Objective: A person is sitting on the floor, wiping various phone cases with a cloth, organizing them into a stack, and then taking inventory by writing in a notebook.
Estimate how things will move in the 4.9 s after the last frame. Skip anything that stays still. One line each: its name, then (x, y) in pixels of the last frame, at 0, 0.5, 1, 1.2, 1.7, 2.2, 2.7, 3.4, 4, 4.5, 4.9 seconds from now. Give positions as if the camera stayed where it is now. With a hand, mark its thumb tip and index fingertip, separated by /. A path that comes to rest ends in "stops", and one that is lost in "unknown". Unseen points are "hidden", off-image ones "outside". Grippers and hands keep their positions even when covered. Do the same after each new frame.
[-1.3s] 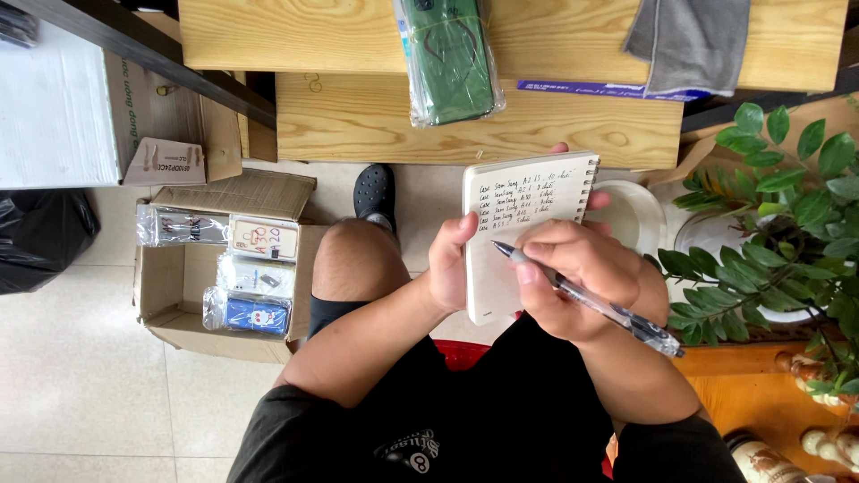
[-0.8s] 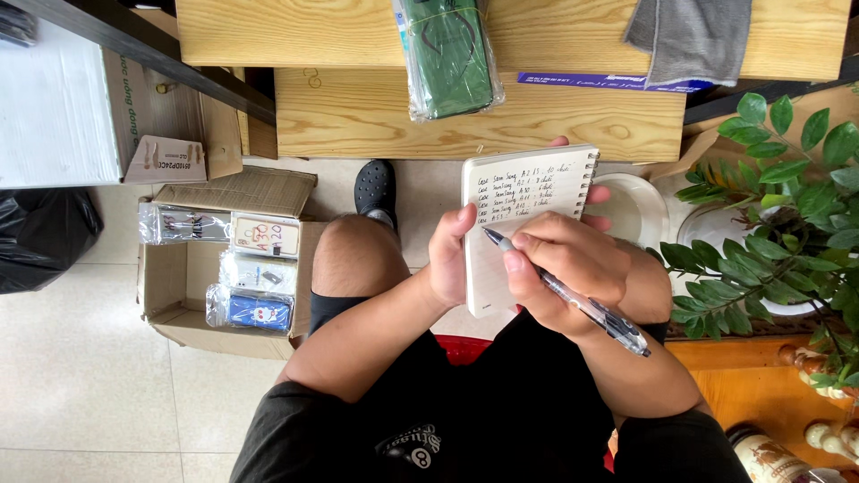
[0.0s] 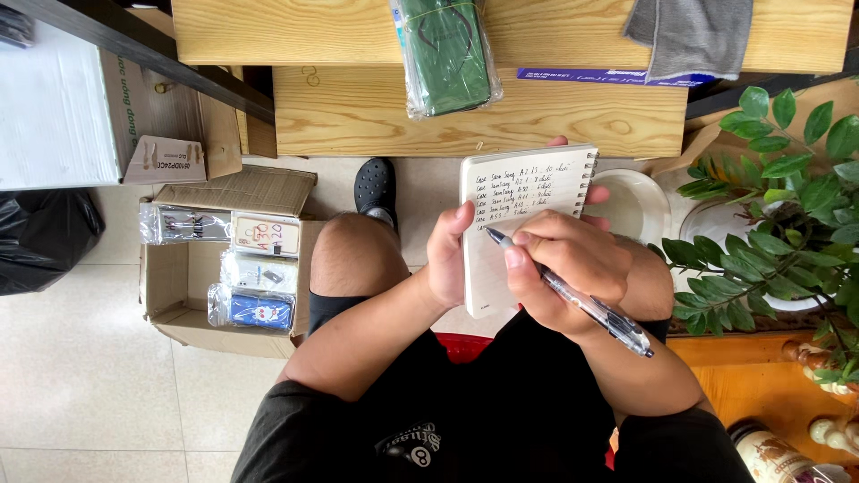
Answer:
clear and black pen: (569, 291) (574, 294) (583, 289) (583, 290) (586, 288) (591, 288) (597, 288) (595, 288) (593, 290) (594, 290) (599, 284)
left hand: (468, 207)/(563, 150) (470, 209)/(564, 152) (464, 187)/(547, 184) (459, 210)/(566, 141) (469, 207)/(548, 169) (469, 208)/(563, 150) (471, 202)/(542, 196) (471, 195)/(543, 201) (470, 182)/(554, 186) (470, 187)/(551, 192) (471, 190)/(550, 192)
right hand: (516, 243)/(522, 249) (521, 244)/(527, 253) (524, 237)/(535, 253) (523, 238)/(534, 254) (532, 238)/(538, 248) (534, 235)/(538, 247) (529, 233)/(545, 255) (531, 233)/(546, 254) (526, 237)/(545, 259) (529, 233)/(545, 257) (533, 228)/(551, 253)

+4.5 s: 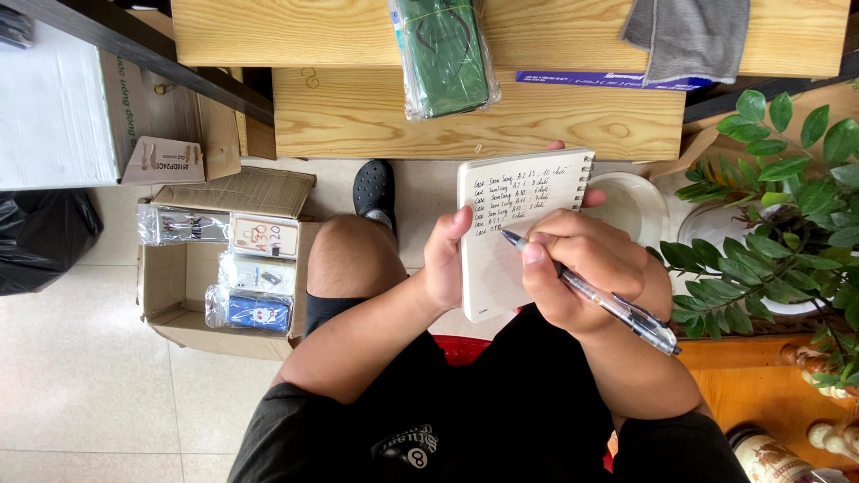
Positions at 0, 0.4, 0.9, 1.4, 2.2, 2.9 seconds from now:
left hand: (467, 188)/(548, 194) (468, 191)/(547, 194) (459, 208)/(559, 150) (459, 183)/(539, 180) (459, 205)/(554, 155) (457, 203)/(554, 151)
right hand: (526, 235)/(541, 259) (530, 229)/(547, 254) (538, 230)/(557, 258) (534, 228)/(547, 248) (541, 232)/(552, 254) (545, 227)/(554, 253)

